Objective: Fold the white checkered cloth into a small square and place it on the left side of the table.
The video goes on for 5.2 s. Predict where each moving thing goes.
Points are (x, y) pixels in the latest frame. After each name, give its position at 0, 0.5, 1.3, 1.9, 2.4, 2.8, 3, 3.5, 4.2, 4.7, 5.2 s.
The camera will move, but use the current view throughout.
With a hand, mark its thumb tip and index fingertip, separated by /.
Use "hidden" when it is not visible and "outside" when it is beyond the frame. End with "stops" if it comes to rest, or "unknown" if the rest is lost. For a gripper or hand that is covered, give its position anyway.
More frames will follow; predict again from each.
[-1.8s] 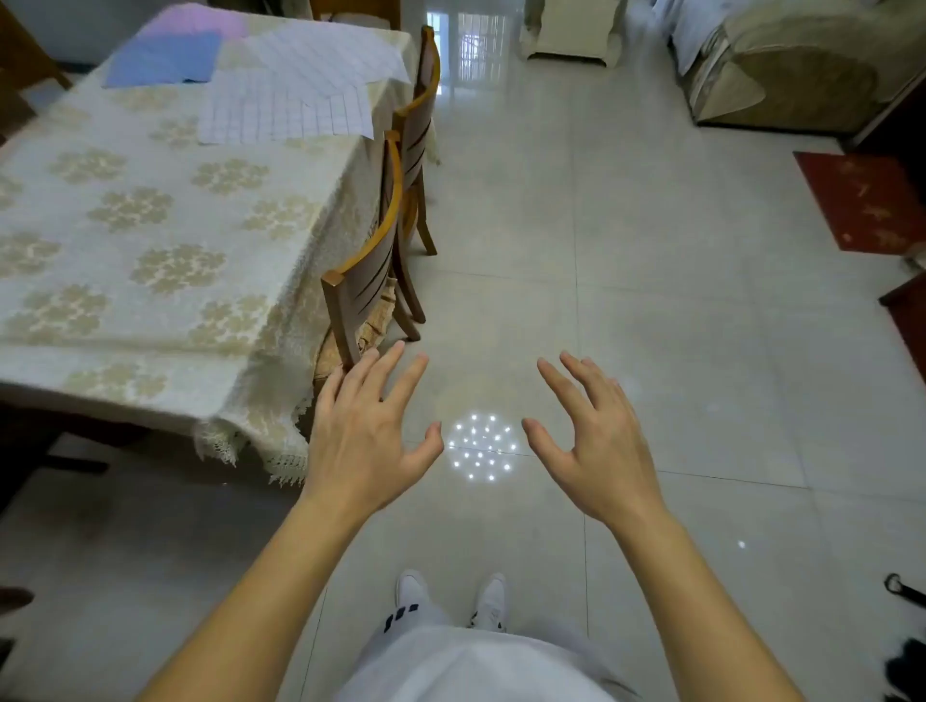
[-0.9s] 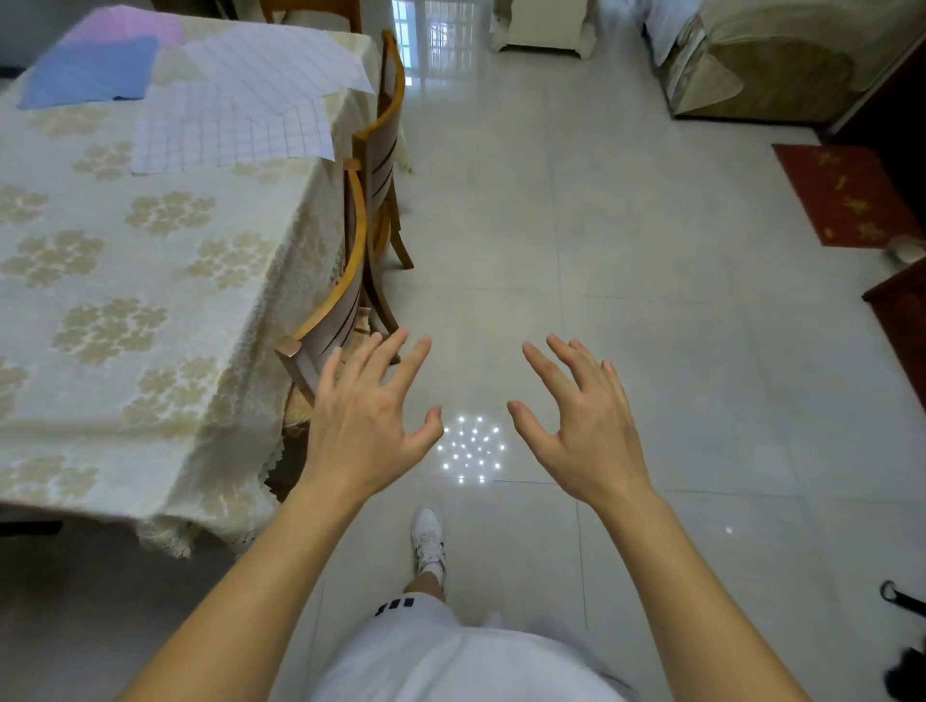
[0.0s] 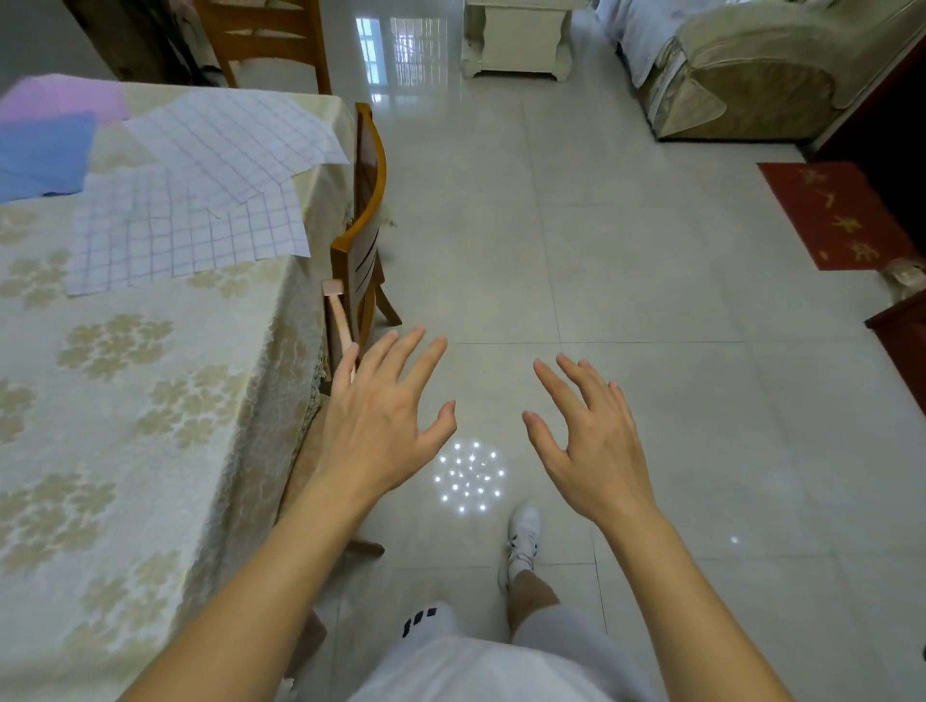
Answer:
left hand: (449, 402)/(432, 338) (545, 273)/(524, 226) (538, 184)/(521, 150) (474, 95)/(461, 67) (476, 59)/(463, 37) (489, 9)/outside outside outside outside (264, 15)/(232, 24) (246, 25)/(222, 44)
right hand: (534, 414)/(541, 366) (593, 270)/(590, 237) (573, 176)/(570, 153) (509, 89)/(510, 70) (506, 53)/(505, 38) (517, 5)/outside outside outside outside outside (228, 8)/(203, 19)

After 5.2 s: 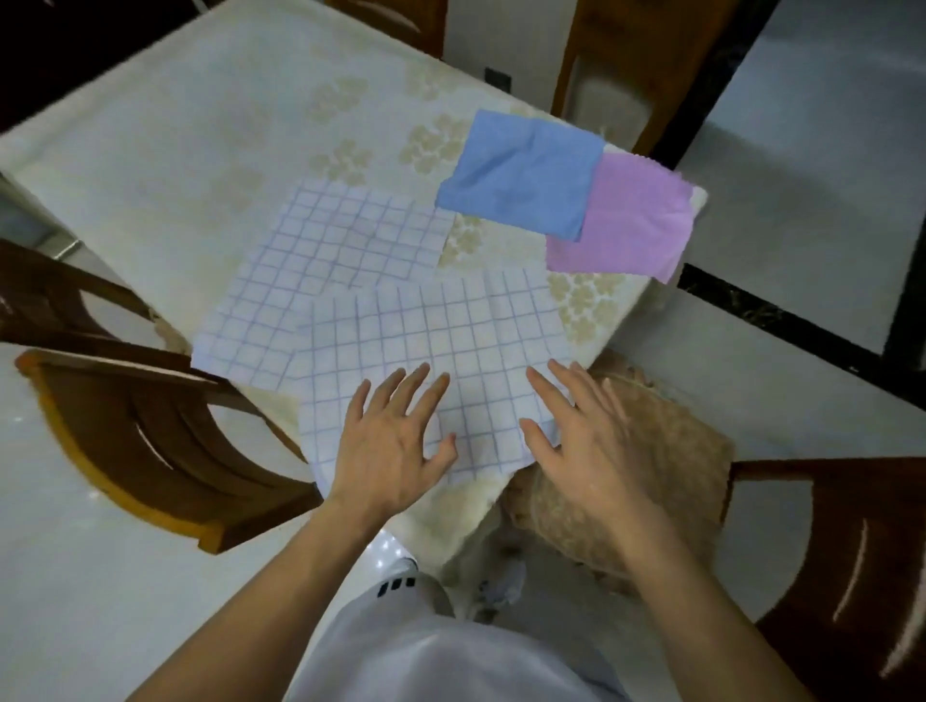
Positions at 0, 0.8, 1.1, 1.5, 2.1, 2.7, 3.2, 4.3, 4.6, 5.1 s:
white cloth with black checks: (441, 369) (441, 369) (441, 369) (441, 369) (436, 380) (434, 373) (420, 371) (436, 422) (431, 414) (440, 404)
left hand: (453, 432)/(438, 378) (345, 454)/(321, 402) (372, 479)/(363, 439) (393, 509)/(388, 480) (402, 509)/(394, 479) (391, 490)/(382, 471) (345, 490)/(338, 481) (309, 461)/(303, 450) (314, 397)/(312, 386) (346, 344)/(348, 333)
right hand: (527, 422)/(533, 375) (441, 423)/(439, 380) (471, 427)/(469, 406) (501, 463)/(496, 451) (513, 474)/(510, 467) (519, 452)/(515, 452) (522, 434)/(519, 429) (538, 396)/(534, 396) (532, 356)/(522, 351) (522, 337)/(513, 334)

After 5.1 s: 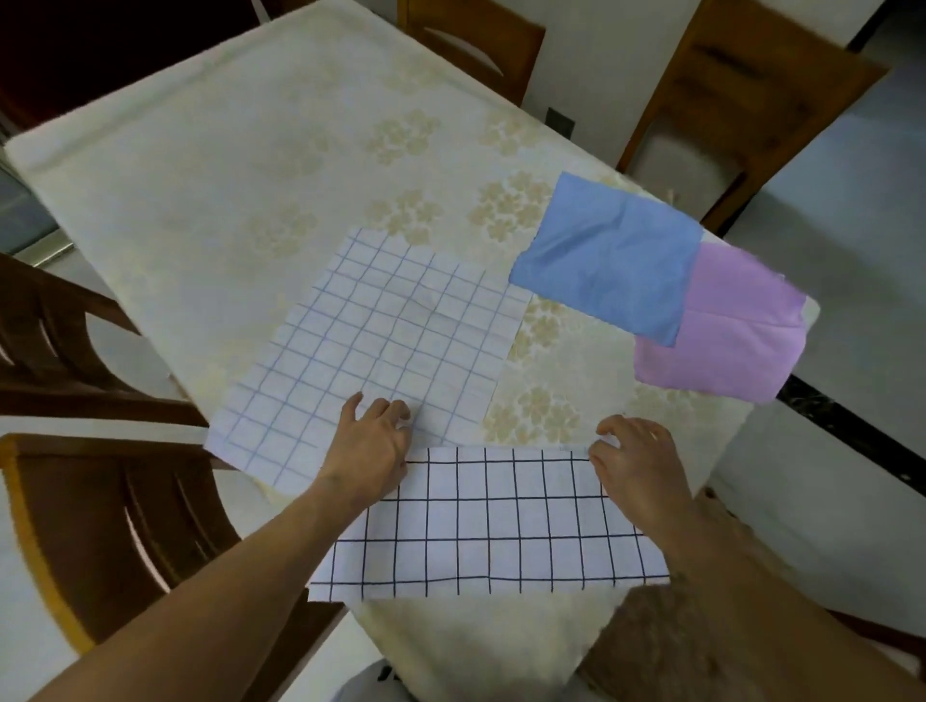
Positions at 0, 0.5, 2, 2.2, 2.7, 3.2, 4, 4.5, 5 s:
white cloth with black checks: (495, 521) (490, 513) (486, 522) (487, 523) (485, 516) (488, 517) (469, 549) (454, 537) (454, 539)
left hand: (402, 452)/(403, 433) (394, 450)/(393, 436) (457, 604)/(444, 581) (466, 575)/(460, 530) (421, 519)/(405, 465) (383, 522)/(364, 469) (308, 575)/(279, 562) (315, 566)/(271, 546) (312, 560)/(286, 541)
right hand: (610, 466)/(602, 463) (598, 447)/(593, 445) (558, 585)/(558, 584) (533, 562)/(523, 534) (519, 506)/(538, 450) (599, 495)/(626, 446) (369, 497)/(350, 491) (332, 513)/(318, 514) (331, 519)/(311, 519)

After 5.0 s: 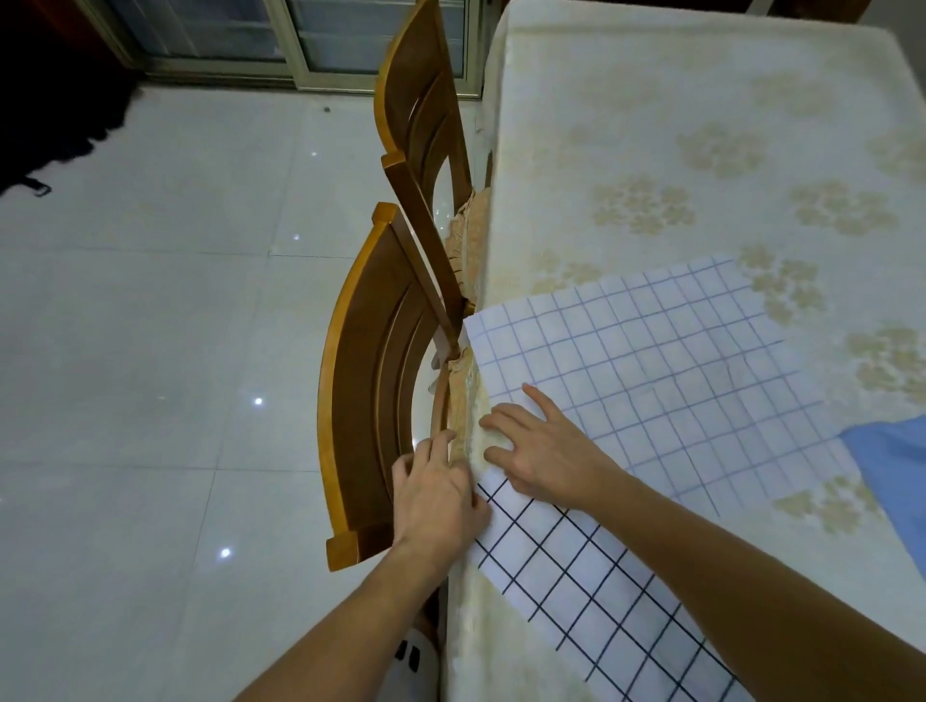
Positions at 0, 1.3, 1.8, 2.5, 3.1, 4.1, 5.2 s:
white cloth with black checks: (608, 608) (667, 589) outside outside outside outside (686, 674)
left hand: (485, 489)/(472, 452) (587, 401)/(575, 394) outside outside outside (676, 616)/(691, 608) (732, 558)/(745, 538)
right hand: (512, 470)/(499, 454) (716, 426)/(717, 420) outside outside outside outside outside/(831, 689)

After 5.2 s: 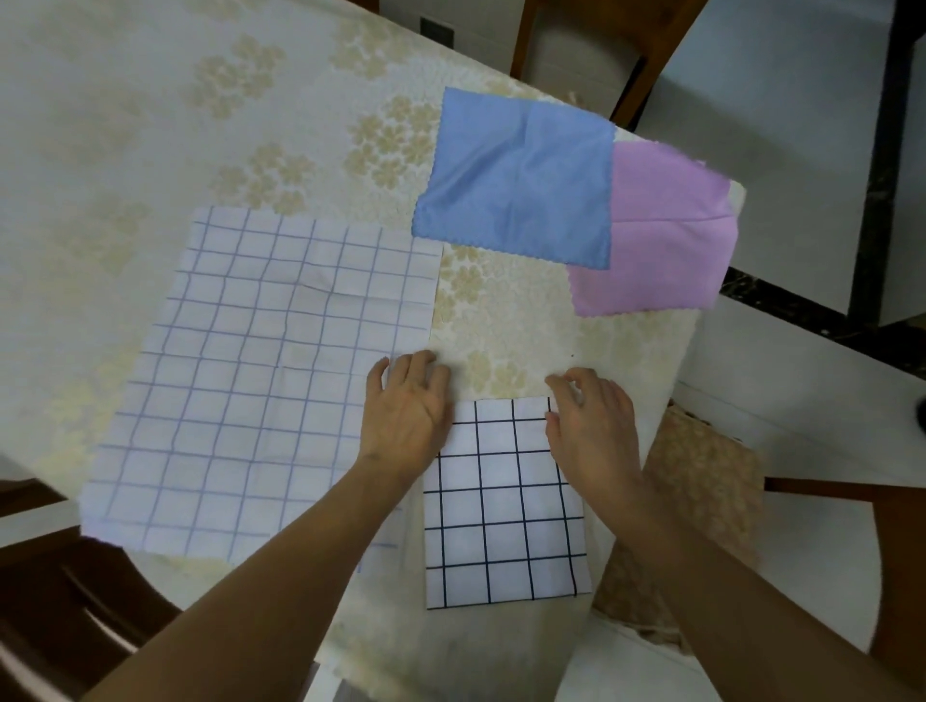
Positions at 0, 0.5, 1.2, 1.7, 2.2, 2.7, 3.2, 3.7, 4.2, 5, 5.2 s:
white cloth with black checks: (503, 499) (501, 502) (506, 507) (507, 510) (505, 516) (504, 512) (503, 512) (493, 514) (499, 502) (513, 400) (547, 346)
left hand: (440, 406)/(434, 381) (490, 469)/(460, 407) (504, 549)/(480, 484) (500, 574)/(478, 502) (432, 461)/(429, 431) (442, 422)/(442, 389) (466, 413)/(457, 391) (466, 418)/(456, 404) (463, 409)/(455, 394) (460, 329)/(455, 311) (462, 313)/(455, 303)
right hand: (560, 416)/(556, 388) (504, 462)/(533, 407) (511, 527)/(537, 468) (518, 568)/(545, 501) (566, 450)/(561, 425) (547, 425)/(548, 406) (537, 420)/(543, 410) (524, 433)/(517, 405) (534, 419)/(539, 412) (591, 333)/(587, 335) (633, 320)/(626, 325)

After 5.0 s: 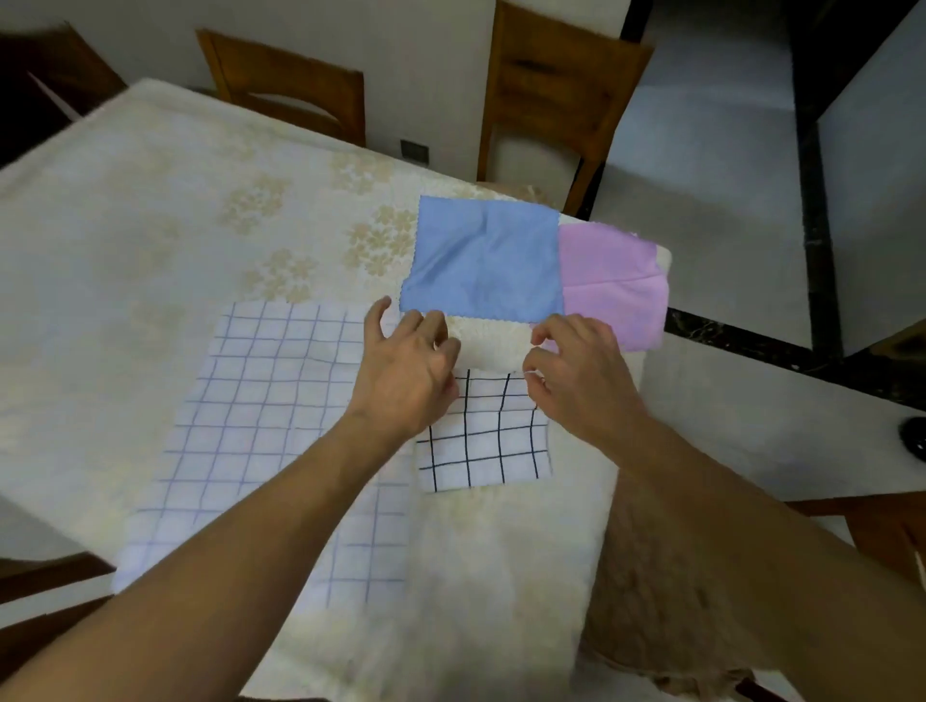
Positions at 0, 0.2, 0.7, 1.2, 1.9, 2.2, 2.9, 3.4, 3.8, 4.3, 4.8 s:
white cloth with black checks: (483, 430) (498, 380) (516, 555) (523, 606) (504, 560) (504, 560) (501, 557) (506, 562) (504, 565) (506, 564) (513, 564)
left hand: (436, 377)/(431, 363) (431, 361)/(426, 354) (462, 643)/(459, 639) (472, 675)/(467, 669) (440, 536)/(437, 526) (444, 531)/(441, 521) (494, 570)/(467, 514) (502, 580)/(487, 525) (472, 570)/(455, 516) (444, 572)/(427, 565) (442, 555)/(445, 581)
right hand: (539, 371)/(536, 373) (561, 356)/(557, 360) (578, 610)/(576, 611) (595, 656)/(597, 660) (553, 520)/(552, 519) (551, 517)/(554, 514) (508, 561)/(526, 503) (508, 569)/(520, 512) (532, 561)/(544, 511) (574, 554)/(583, 552) (559, 535)/(561, 559)

